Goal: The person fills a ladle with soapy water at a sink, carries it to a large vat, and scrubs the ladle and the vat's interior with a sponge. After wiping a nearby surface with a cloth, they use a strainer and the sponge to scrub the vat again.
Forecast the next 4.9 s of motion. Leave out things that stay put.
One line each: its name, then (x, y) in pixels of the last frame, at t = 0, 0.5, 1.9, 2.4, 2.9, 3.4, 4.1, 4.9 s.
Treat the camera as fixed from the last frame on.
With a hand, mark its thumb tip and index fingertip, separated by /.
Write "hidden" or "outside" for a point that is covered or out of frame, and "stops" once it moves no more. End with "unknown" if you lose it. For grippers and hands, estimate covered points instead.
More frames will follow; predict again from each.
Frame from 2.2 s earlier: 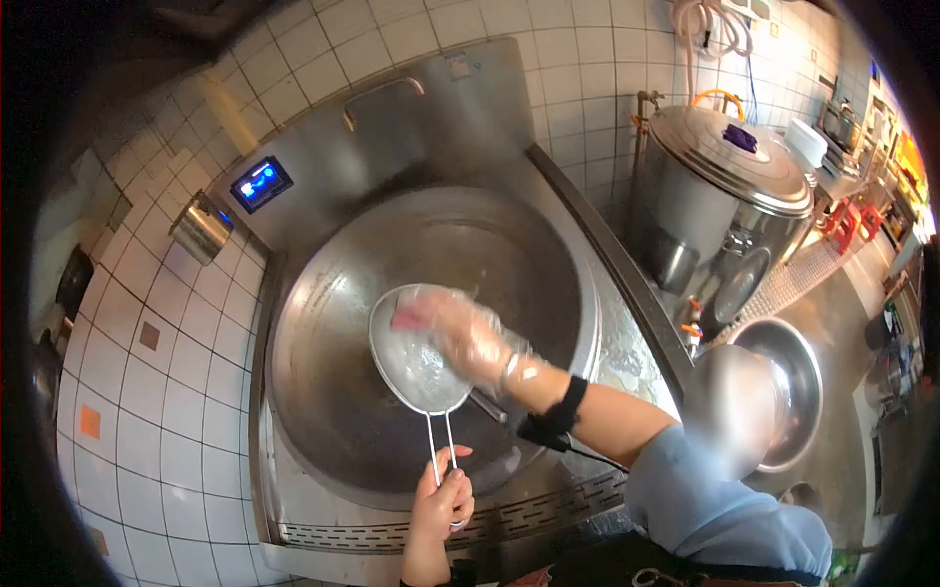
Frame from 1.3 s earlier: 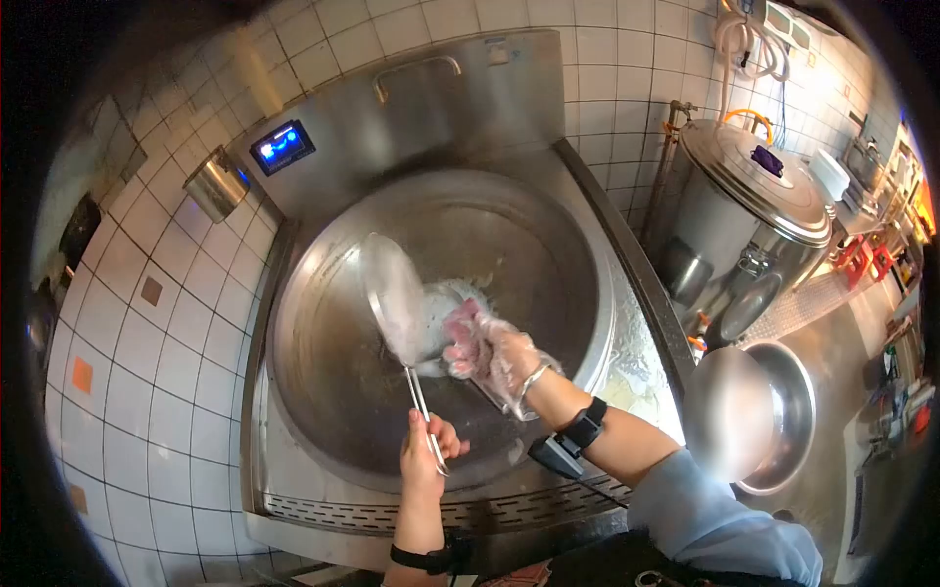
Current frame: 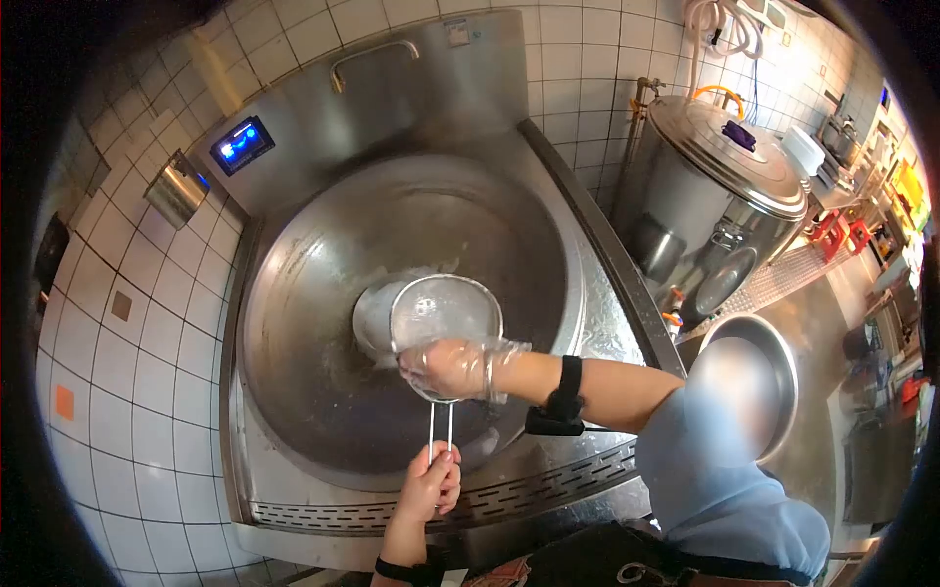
fine mesh strainer with wire handle: (445, 335) (452, 342) (448, 336) (432, 338) (422, 329) (425, 333) (450, 354) (451, 359)
pink scouring sponge: (407, 365) (416, 285) (424, 291) (424, 384) (447, 321) (438, 351) (447, 405) (460, 329)
left hand: (452, 454)/(458, 463) (455, 458)/(461, 469) (453, 457)/(457, 467) (446, 459)/(450, 467) (445, 450)/(451, 456) (450, 452)/(455, 457) (452, 468)/(457, 475) (464, 476)/(471, 483)
right hand: (414, 383)/(408, 374) (419, 304)/(415, 316) (420, 317)/(418, 317) (426, 385)/(420, 384) (449, 349)/(450, 344) (449, 367)/(444, 359) (461, 402)/(450, 405) (475, 346)/(473, 340)

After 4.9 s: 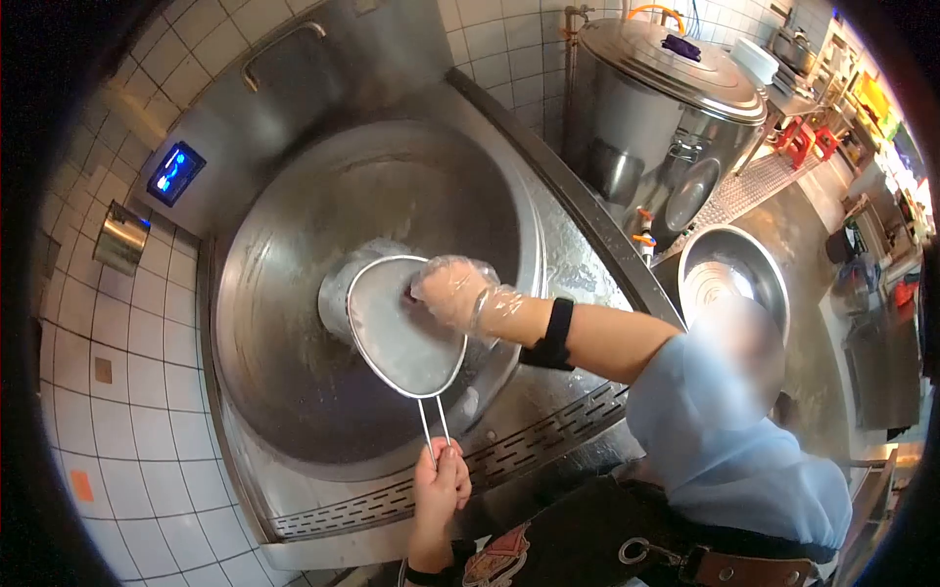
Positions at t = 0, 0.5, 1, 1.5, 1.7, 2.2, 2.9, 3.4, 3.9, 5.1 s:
fine mesh strainer with wire handle: (407, 327) (417, 330) (411, 334) (402, 334) (393, 321) (382, 307) (428, 323) (490, 359) (434, 331) (355, 300)
pink scouring sponge: (411, 293) (395, 315) (423, 329) (440, 262) (402, 334) (415, 365) (441, 273) (479, 366) (413, 300) (387, 276)
left hand: (448, 447)/(457, 452) (453, 449)/(462, 453) (449, 449)/(454, 453) (448, 446)/(457, 450) (450, 436)/(457, 438) (458, 425)/(457, 421) (430, 472)/(434, 476) (425, 467)/(429, 476) (392, 459)/(401, 469) (276, 390)/(284, 372)
right hand: (430, 308)/(428, 302) (412, 337)/(402, 330) (438, 339)/(427, 335) (452, 277)/(440, 267) (432, 347)/(418, 331) (425, 356)/(429, 354) (432, 260)/(438, 249) (447, 327)/(446, 322) (407, 276)/(414, 280) (440, 276)/(422, 272)

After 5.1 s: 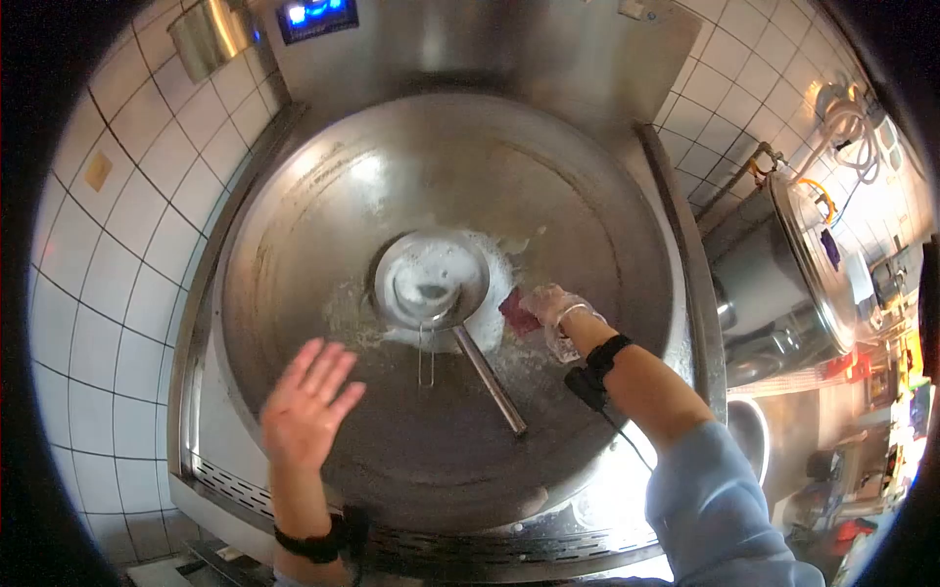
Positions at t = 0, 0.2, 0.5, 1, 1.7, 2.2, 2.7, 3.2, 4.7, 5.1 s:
fine mesh strainer with wire handle: (427, 289) (427, 289) (427, 289) (418, 299) (432, 289) (428, 277) (456, 298) (435, 285) (417, 276) (436, 272)
pink scouring sponge: (519, 311) (507, 304) (470, 289) (406, 297) (447, 272) (453, 265) (453, 265) (453, 265) hidden hidden
left hand: (304, 372)/(321, 346) (285, 413)/(293, 406) (312, 437)/(312, 433) stops
right hand: (548, 332)/(529, 314) (538, 321)/(525, 305) (502, 299)/(496, 286) (425, 299)/(425, 291) (469, 283)/(463, 274) (407, 336)/(409, 317) (529, 329)/(528, 320) (489, 316)/(509, 313) (483, 316)/(497, 324) (506, 310)/(514, 303)

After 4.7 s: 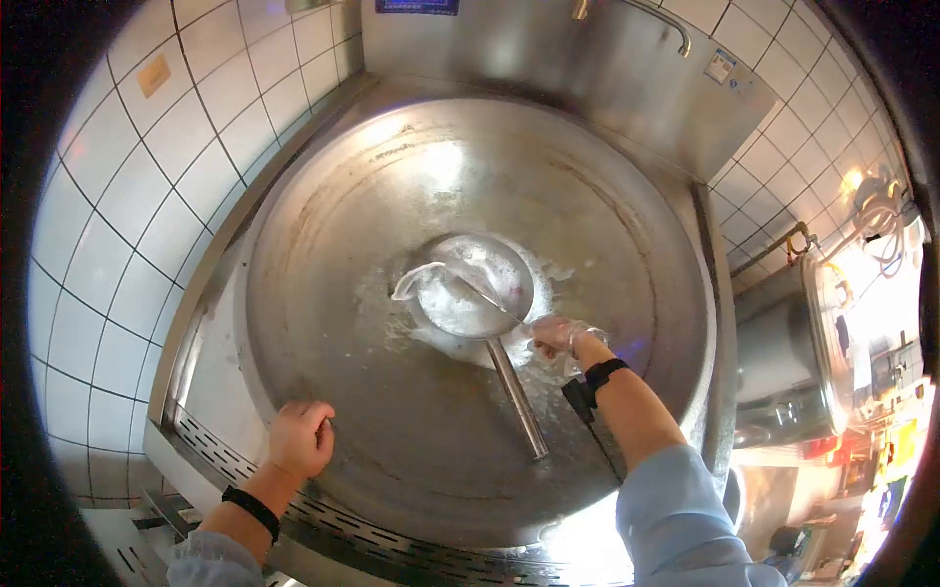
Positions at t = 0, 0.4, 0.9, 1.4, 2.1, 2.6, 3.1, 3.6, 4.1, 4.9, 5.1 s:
fine mesh strainer with wire handle: (463, 280) (480, 280) (485, 294) (480, 270) (482, 258) (490, 284) (471, 292) (477, 287) (476, 277) (480, 293) (467, 278)
right hand: (522, 335)/(531, 346) (544, 334)/(551, 328) (542, 337)/(550, 331) (527, 329)/(543, 345) (527, 313)/(546, 321) (526, 322)/(547, 329) (518, 330)/(536, 331) stops

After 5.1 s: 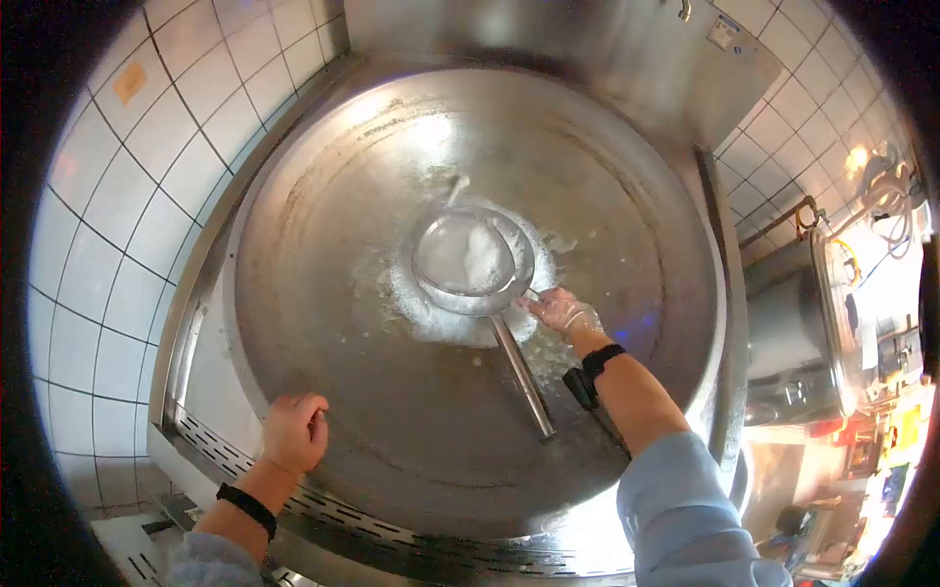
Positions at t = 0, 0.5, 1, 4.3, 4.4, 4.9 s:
left hand: (319, 417)/(323, 409) (317, 417)/(321, 410) (320, 417)/(322, 410) (660, 577)/(652, 574) outside outside
right hand: (522, 306)/(540, 306) (526, 294)/(544, 294) (513, 310)/(522, 306) outside outside outside

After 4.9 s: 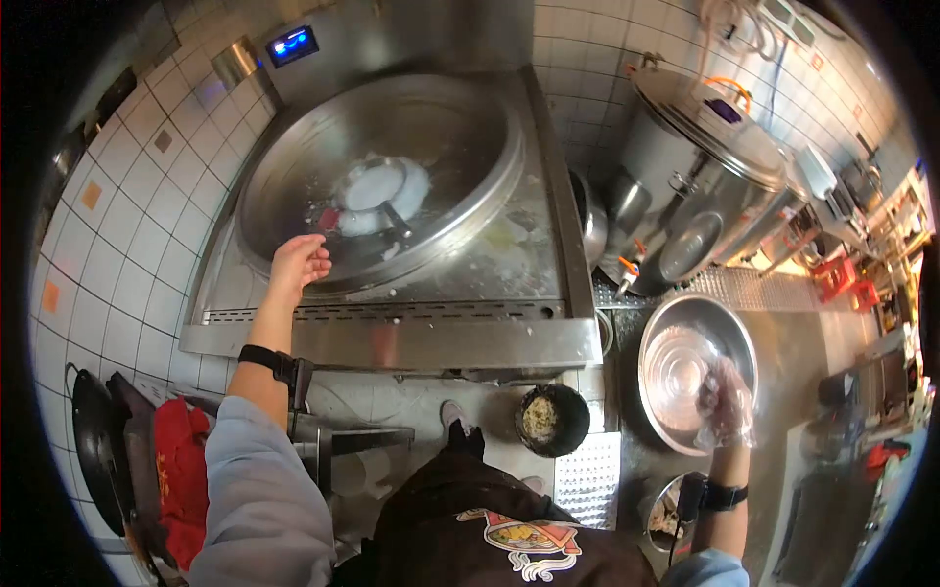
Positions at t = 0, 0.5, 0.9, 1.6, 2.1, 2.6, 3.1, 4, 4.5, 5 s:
left hand: (319, 238)/(321, 240) (276, 223)/(277, 226) (407, 184)/(414, 185) (413, 186)/(422, 199) (396, 199)/(409, 209) (380, 222)/(402, 224) (398, 227)/(419, 236) (249, 198)/(251, 200) (280, 245)/(279, 244) (279, 245)/(279, 243)
right hand: (724, 363)/(711, 364) (543, 161)/(529, 173) (413, 81)/(406, 87) (411, 118)/(406, 127) (360, 137)/(365, 142) (380, 97)/(376, 99) (357, 134)/(368, 134) (390, 197)/(397, 198) (354, 211)/(347, 205) (340, 229)/(342, 227)

